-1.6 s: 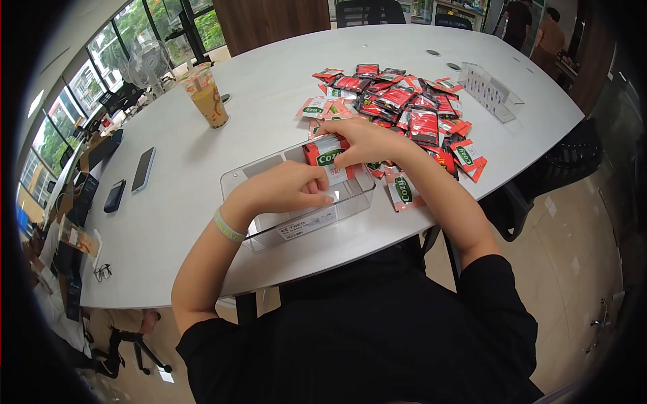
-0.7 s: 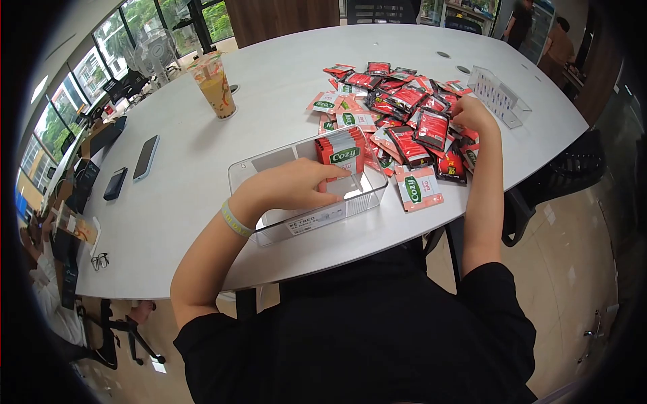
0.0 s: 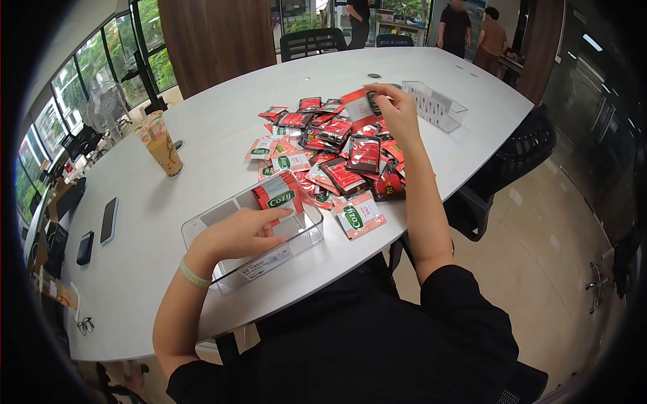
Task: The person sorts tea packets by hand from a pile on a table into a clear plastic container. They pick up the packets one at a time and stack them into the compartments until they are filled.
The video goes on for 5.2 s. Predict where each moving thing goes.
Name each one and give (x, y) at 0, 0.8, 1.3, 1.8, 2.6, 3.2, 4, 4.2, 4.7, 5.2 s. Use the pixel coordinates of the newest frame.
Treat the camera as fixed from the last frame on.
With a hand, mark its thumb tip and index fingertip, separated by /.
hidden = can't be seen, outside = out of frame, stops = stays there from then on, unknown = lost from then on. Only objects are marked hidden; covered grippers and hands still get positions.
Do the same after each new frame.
red Cozy tea packet: (362, 105) (273, 188) (284, 210) (286, 212) (286, 212) (286, 212) (286, 212) hidden hidden hidden
red Cozy tea packet: hidden hidden hidden hidden (362, 110) (254, 132) (274, 186) (283, 203) stops
left hand: (282, 243)/(287, 217) (280, 243)/(280, 225) (281, 244)/(278, 231) (281, 240)/(272, 227) (284, 241)/(271, 230) (283, 245)/(273, 229) (285, 238)/(267, 238) (287, 235)/(267, 239) (283, 242)/(273, 237) (280, 241)/(279, 237)
right hand: (376, 100)/(368, 88) (285, 185)/(304, 174) (286, 199)/(282, 181) (362, 115)/(372, 110) (363, 102)/(365, 86) (278, 141)/(256, 138) (278, 193)/(256, 168) (287, 206)/(261, 181) (290, 213)/(257, 179) (300, 206)/(260, 177)

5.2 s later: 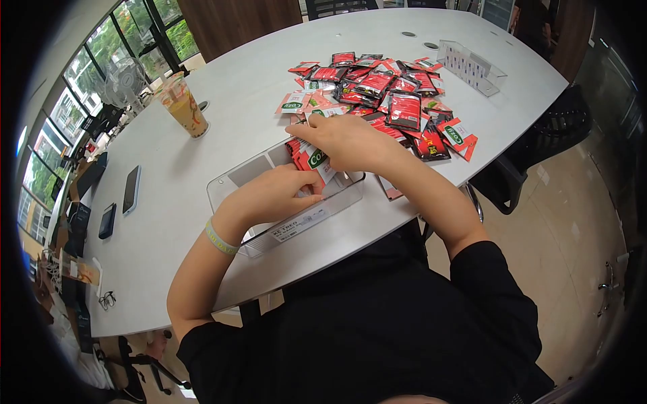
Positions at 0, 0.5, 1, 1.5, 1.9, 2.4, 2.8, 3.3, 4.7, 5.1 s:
red Cozy tea packet: (458, 138) (458, 138) (452, 143) (455, 131) (350, 105) (324, 173) stops
red Cozy tea packet: hidden hidden hidden hidden hidden hidden hidden hidden (399, 49) (296, 115)
left hand: (315, 200)/(313, 195) (319, 201)/(314, 191) (322, 199)/(320, 189) (318, 203)/(324, 189) (315, 199)/(324, 189) (319, 203)/(306, 203) (318, 203)/(314, 201) (316, 202)/(314, 200) (320, 201)/(313, 200) (321, 158)/(316, 170)
right hand: (337, 162)/(293, 130) (424, 124)/(415, 82) (432, 133)/(433, 119) (448, 100)/(453, 106) (358, 74)/(361, 74) (329, 154)/(329, 143) (359, 92)/(358, 84) (431, 82)/(438, 81) (413, 51)/(413, 37) (321, 123)/(333, 113)

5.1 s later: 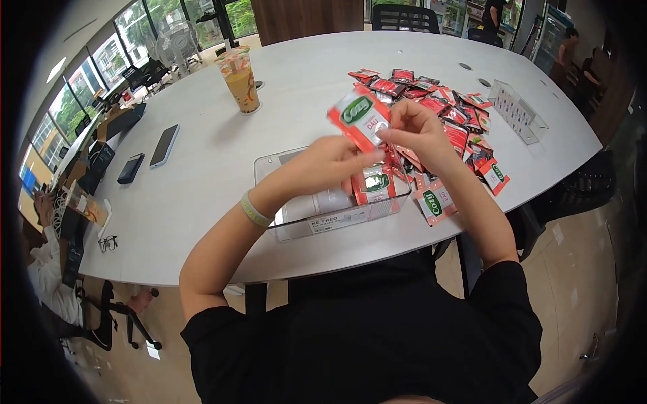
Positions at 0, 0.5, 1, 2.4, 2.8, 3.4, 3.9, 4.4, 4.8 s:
red Cozy tea packet: (362, 118) (370, 166) (372, 188) (372, 191) hidden hidden hidden hidden hidden
red Cozy tea packet: hidden hidden (445, 95) (386, 165) (370, 189) (378, 185) (378, 185) hidden hidden
red Cozy tea packet: hidden hidden hidden hidden hidden (418, 93) (400, 74) (380, 179) (376, 186)
left hand: (378, 163)/(367, 174) (371, 156)/(362, 160) (370, 193)/(339, 198) (358, 203)/(336, 204) (354, 206)/(336, 209) (357, 206)/(337, 206) (357, 204)/(337, 205) (356, 207)/(341, 201) (346, 212)/(342, 203)
right hand: (385, 132)/(397, 125) (426, 77)/(429, 80) (444, 97)/(451, 90) (394, 144)/(384, 142) (370, 199)/(355, 188) (411, 96)/(418, 98) (419, 86)/(403, 71) (387, 172)/(387, 161) (375, 197)/(362, 173)

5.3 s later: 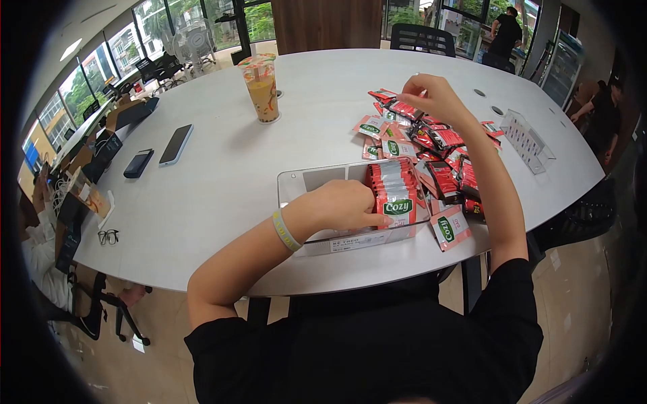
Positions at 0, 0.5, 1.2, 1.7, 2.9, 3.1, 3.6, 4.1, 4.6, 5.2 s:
red Cozy tea packet: (382, 96) (382, 96) (381, 94) (398, 211) (388, 211) (392, 216) (387, 208) (401, 201) (397, 194) (395, 201)
left hand: (391, 222)/(349, 227) (390, 225)/(347, 222) (390, 225)/(346, 221) (407, 203)/(365, 220) (381, 230)/(345, 232) (379, 232)/(346, 233) (374, 223)/(365, 224) (383, 223)/(369, 218) (386, 220)/(370, 218) (380, 214)/(370, 224)
right hand: (399, 104)/(405, 101) (376, 104)/(386, 106) (381, 103)/(384, 96) (426, 126)/(440, 121) (391, 216)/(363, 185) (394, 222)/(362, 184) (399, 223)/(354, 167) (421, 209)/(365, 159) (416, 209)/(362, 154) (406, 215)/(358, 161)

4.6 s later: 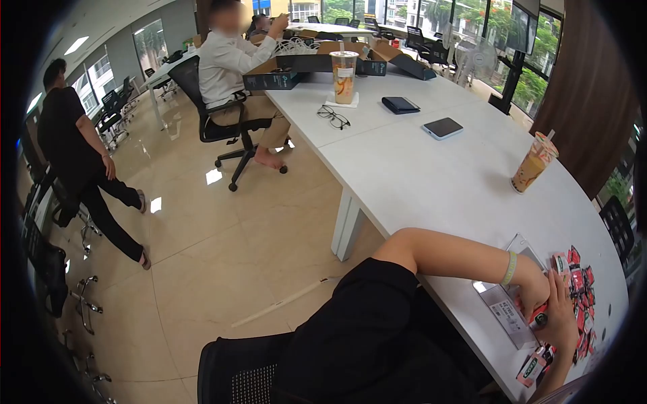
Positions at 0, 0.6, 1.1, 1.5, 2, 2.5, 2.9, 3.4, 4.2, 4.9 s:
red Cozy tea packet: hidden hidden hidden hidden hidden (592, 308) (604, 301) (567, 297) (539, 327) (539, 327)
left hand: (522, 325)/(515, 315) (527, 318)/(515, 318) (528, 319)/(515, 316) (529, 318)/(515, 314) (530, 326)/(513, 313) (532, 328)/(513, 311) (543, 325)/(516, 315) (577, 286)/(552, 301) (549, 318)/(526, 307) (548, 320)/(527, 304)
right hand: (536, 336)/(554, 273) (531, 333)/(552, 276) (536, 329)/(562, 274) (592, 312)/(601, 309) (589, 313)/(597, 310) (590, 308)/(595, 307) (608, 297)/(610, 299) (563, 321)/(572, 315) (589, 334)/(593, 336) (584, 330)/(590, 322)

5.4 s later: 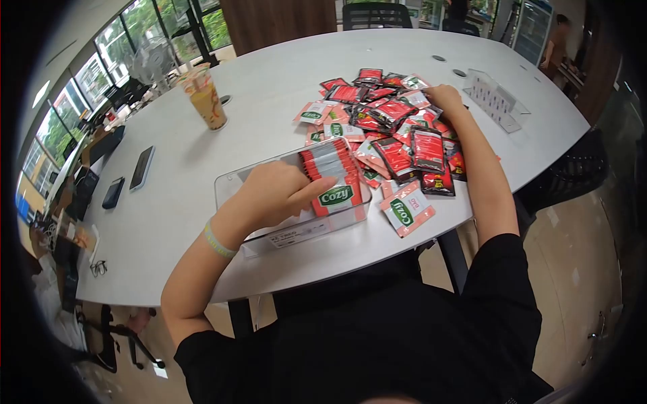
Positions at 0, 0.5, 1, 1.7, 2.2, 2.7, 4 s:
red Cozy tea packet: (431, 94) (427, 72) (320, 157) (338, 184) (325, 179) (319, 200) (331, 202)
red Cozy tea packet: hidden hidden (444, 108) (450, 99) (449, 101) (452, 103) (318, 164)
left hand: (328, 182)/(299, 211) (323, 163)/(294, 195) (313, 154)/(308, 146) (324, 179)/(310, 177) (312, 167)/(310, 166) (322, 197)/(301, 188) (315, 188)/(303, 199)
right hand: (429, 99)/(424, 91) (434, 67)/(430, 63) (345, 130)/(338, 128) (454, 96)/(457, 97) (445, 96)/(449, 98) (454, 104)/(465, 97) (337, 149)/(318, 126)

